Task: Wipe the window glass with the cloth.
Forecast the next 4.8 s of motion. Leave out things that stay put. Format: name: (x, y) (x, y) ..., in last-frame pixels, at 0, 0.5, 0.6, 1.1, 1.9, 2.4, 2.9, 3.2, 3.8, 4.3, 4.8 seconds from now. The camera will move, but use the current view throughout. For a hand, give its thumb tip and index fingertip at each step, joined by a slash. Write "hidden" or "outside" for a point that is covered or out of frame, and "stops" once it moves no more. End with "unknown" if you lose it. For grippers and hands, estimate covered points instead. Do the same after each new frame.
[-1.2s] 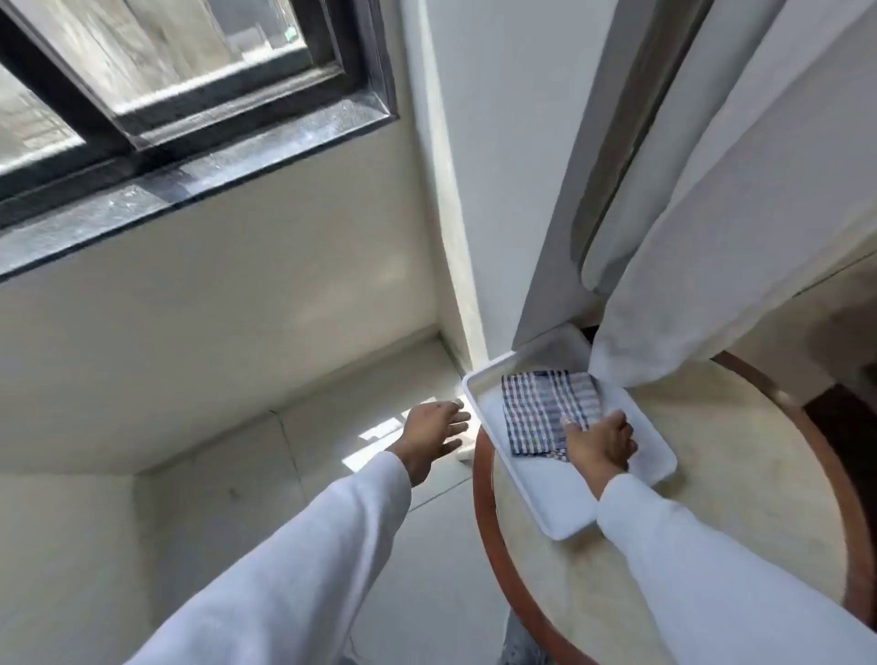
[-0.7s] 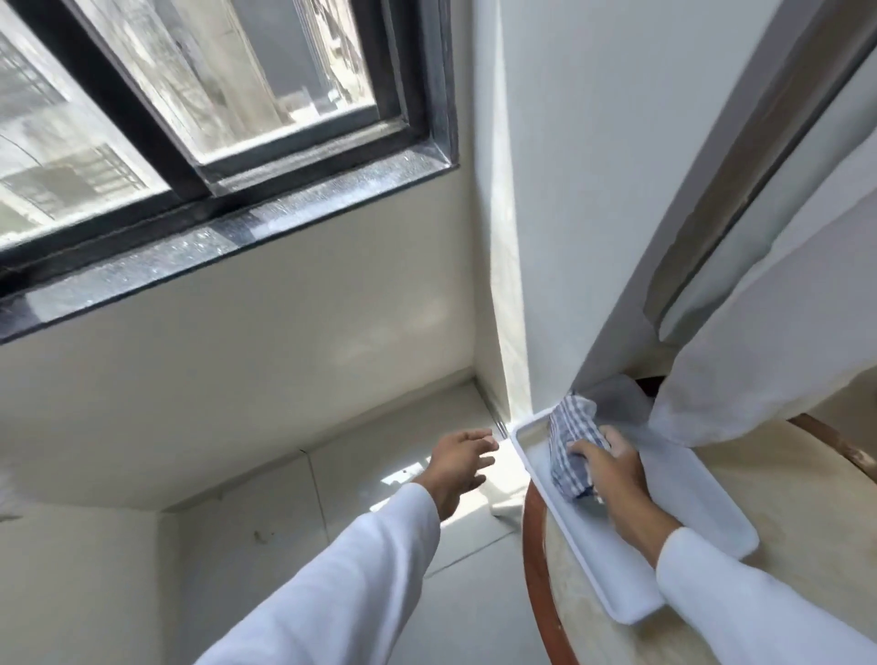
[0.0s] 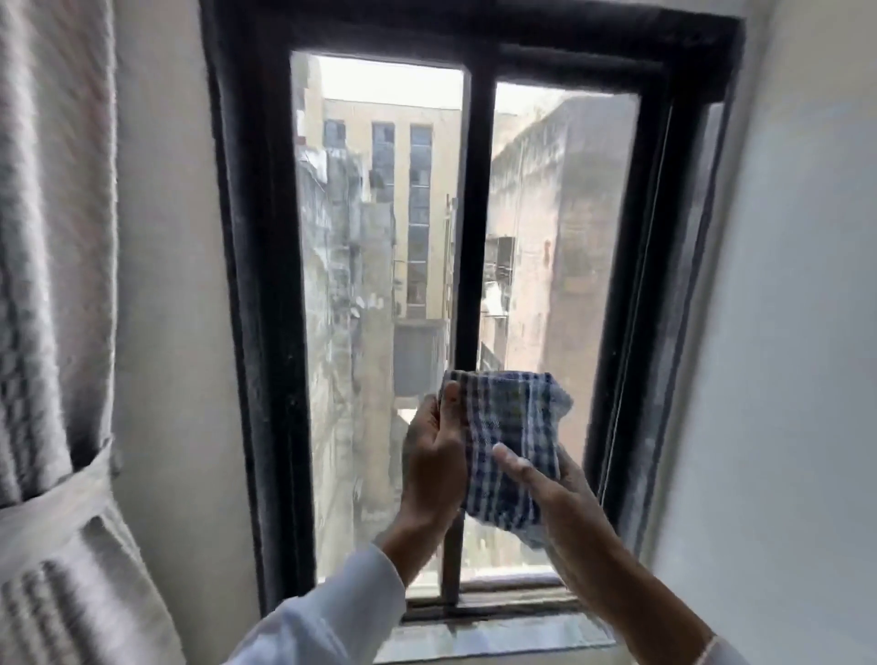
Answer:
blue and white checkered cloth: (510, 446) (437, 284) (408, 272) (386, 295) (376, 295) (390, 318) (415, 373) (549, 319) (518, 341) (525, 287) (553, 336)
left hand: (452, 387)/(476, 404) (275, 309)/(262, 268) (284, 316)/(271, 276) (283, 338)/(281, 281) (274, 335)/(277, 280) (280, 345)/(275, 281) (336, 356)/(319, 279) (469, 346)/(466, 271) (482, 372)/(475, 273) stops
right hand: (497, 452)/(498, 428) (450, 313)/(443, 263) (429, 301)/(412, 250) (372, 311)/(380, 269) (370, 314)/(352, 278) (383, 341)/(366, 306) (429, 394)/(401, 368) (541, 324)/(552, 293) (507, 344)/(510, 315) (519, 291)/(522, 261) (540, 339)/(558, 310)

